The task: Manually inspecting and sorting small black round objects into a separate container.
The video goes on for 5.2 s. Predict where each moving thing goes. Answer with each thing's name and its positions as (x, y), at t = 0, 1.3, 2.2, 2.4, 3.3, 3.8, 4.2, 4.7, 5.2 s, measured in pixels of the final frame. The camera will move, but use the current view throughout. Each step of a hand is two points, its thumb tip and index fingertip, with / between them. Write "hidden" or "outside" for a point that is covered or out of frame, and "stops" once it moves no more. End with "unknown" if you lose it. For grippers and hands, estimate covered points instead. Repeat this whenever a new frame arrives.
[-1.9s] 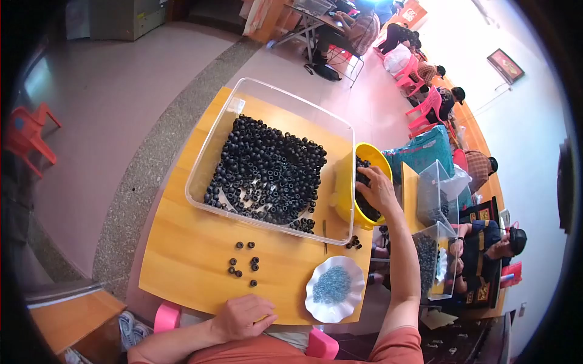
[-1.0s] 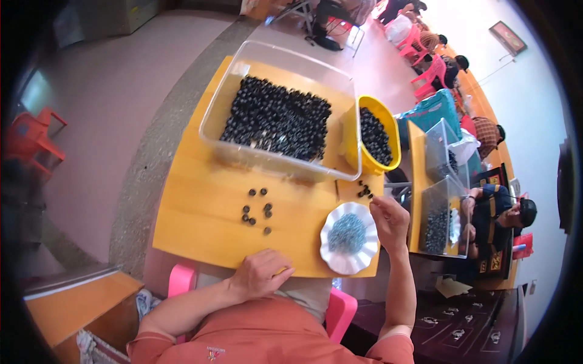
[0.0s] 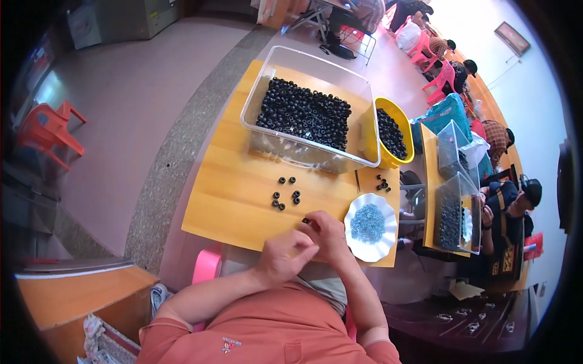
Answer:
right hand: (304, 226)/(308, 219) (304, 256)/(311, 249) (360, 244)/(360, 240) (359, 242)/(360, 241) (362, 243)/(361, 240) (360, 240)/(360, 235) (362, 242)/(362, 238) (362, 241)/(361, 240) (365, 244)/(365, 242)

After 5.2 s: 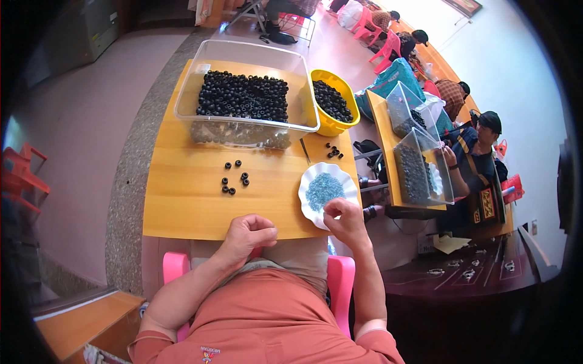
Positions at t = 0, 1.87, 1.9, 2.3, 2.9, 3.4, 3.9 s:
black round bead: hidden (273, 218) (273, 218) (277, 196) hidden hidden hidden
left hand: (273, 229)/(272, 228) (266, 217)/(266, 217) (266, 217)/(265, 216) (273, 220)/(275, 213) (276, 220)/(277, 215) (278, 225)/(280, 221) (280, 232)/(284, 227)
right hand: (328, 214)/(328, 211) (279, 222)/(277, 217) (278, 222)/(276, 216) (284, 197)/(280, 192) (273, 124)/(272, 118) (267, 128)/(256, 121) (230, 118)/(239, 95)

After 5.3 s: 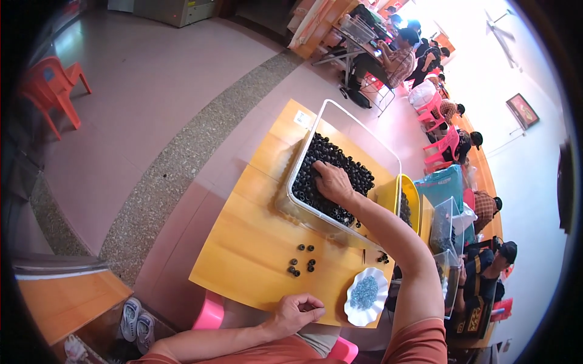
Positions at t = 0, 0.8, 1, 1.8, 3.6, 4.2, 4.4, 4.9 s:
handful of black beads: (319, 175) (336, 162) (355, 163) (330, 256) (315, 251) (312, 252) stops
left hand: (322, 310)/(322, 309) (321, 308)/(321, 305) (322, 306)/(321, 305) (311, 290)/(309, 287) stops
right hand: (320, 177)/(318, 169) (328, 162)/(328, 159) (343, 160)/(343, 158) (319, 258)/(321, 253) (308, 263)/(315, 252) (313, 261)/(320, 252) (322, 261)/(326, 254) (332, 284)/(335, 279)

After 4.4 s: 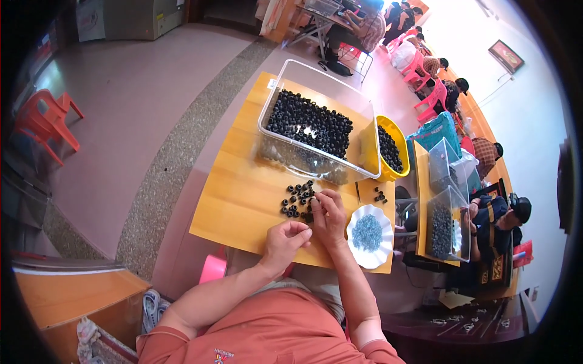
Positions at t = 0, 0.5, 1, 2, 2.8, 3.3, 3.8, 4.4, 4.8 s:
black round bead: hidden (321, 224) (319, 220) (331, 212) (327, 230) (323, 237) (324, 243) (325, 251) (326, 255)
left hand: (310, 232)/(308, 230) (308, 230)/(307, 229) (306, 229)/(305, 228) (308, 231)/(307, 230) (316, 241)/(316, 236) (317, 244)/(318, 237) (319, 247)/(318, 241) (321, 255)/(319, 248) (322, 258)/(320, 252)
right hand: (315, 203)/(318, 195) (330, 225)/(331, 219) (324, 226)/(326, 218) (331, 218)/(332, 210) (329, 232)/(326, 225) (327, 236)/(322, 231) (328, 244)/(325, 238) (328, 253)/(327, 247) (329, 257)/(326, 250)

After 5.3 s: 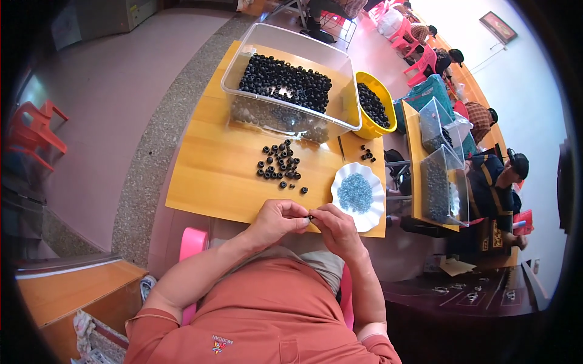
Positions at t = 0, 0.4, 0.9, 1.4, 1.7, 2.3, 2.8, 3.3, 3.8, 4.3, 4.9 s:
black round bead: (311, 217) (311, 218) (311, 219) (307, 212) (304, 210) (304, 210) (350, 179) (391, 150) hidden hidden hidden
black round bead: (303, 190) (303, 190) (303, 190) (303, 190) (303, 190) (303, 190) (303, 190) (303, 190) (303, 190) (308, 194) (305, 211)
left hand: (306, 221)/(307, 215) (307, 222)/(308, 217) (307, 223)/(305, 218) (304, 216)/(301, 211) (303, 215)/(299, 211) (299, 211)/(295, 206) (302, 216)/(298, 212) (303, 220)/(301, 219) (309, 227)/(307, 226) (302, 215)/(299, 213) (301, 212)/(302, 208)
right hand: (315, 222)/(313, 212) (316, 222)/(314, 213) (318, 225)/(311, 216) (307, 223)/(310, 204) (306, 218)/(307, 205) (304, 215)/(310, 205) (306, 219)/(310, 210) (384, 153)/(393, 144) (323, 188)/(324, 177) (307, 200)/(309, 191) (305, 218)/(305, 207)

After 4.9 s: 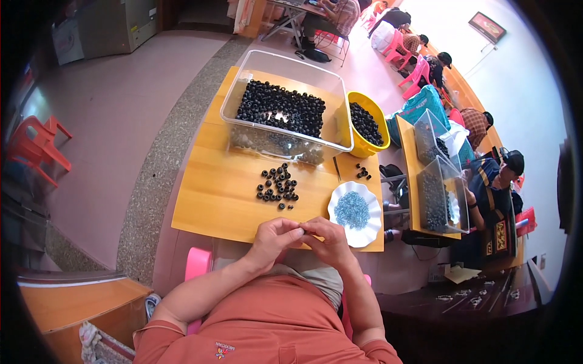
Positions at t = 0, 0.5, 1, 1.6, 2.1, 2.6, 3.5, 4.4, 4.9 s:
black round bead: (303, 230) (302, 227) (304, 215) (302, 223) (301, 230) (302, 232) hidden hidden hidden
right hand: (303, 236)/(303, 226) (304, 232)/(303, 225) (305, 219)/(307, 213) (328, 225)/(330, 219) (346, 232)/(346, 226) (343, 226)/(345, 225) (341, 225)/(343, 225) (344, 226)/(345, 226) (343, 238)/(344, 235)

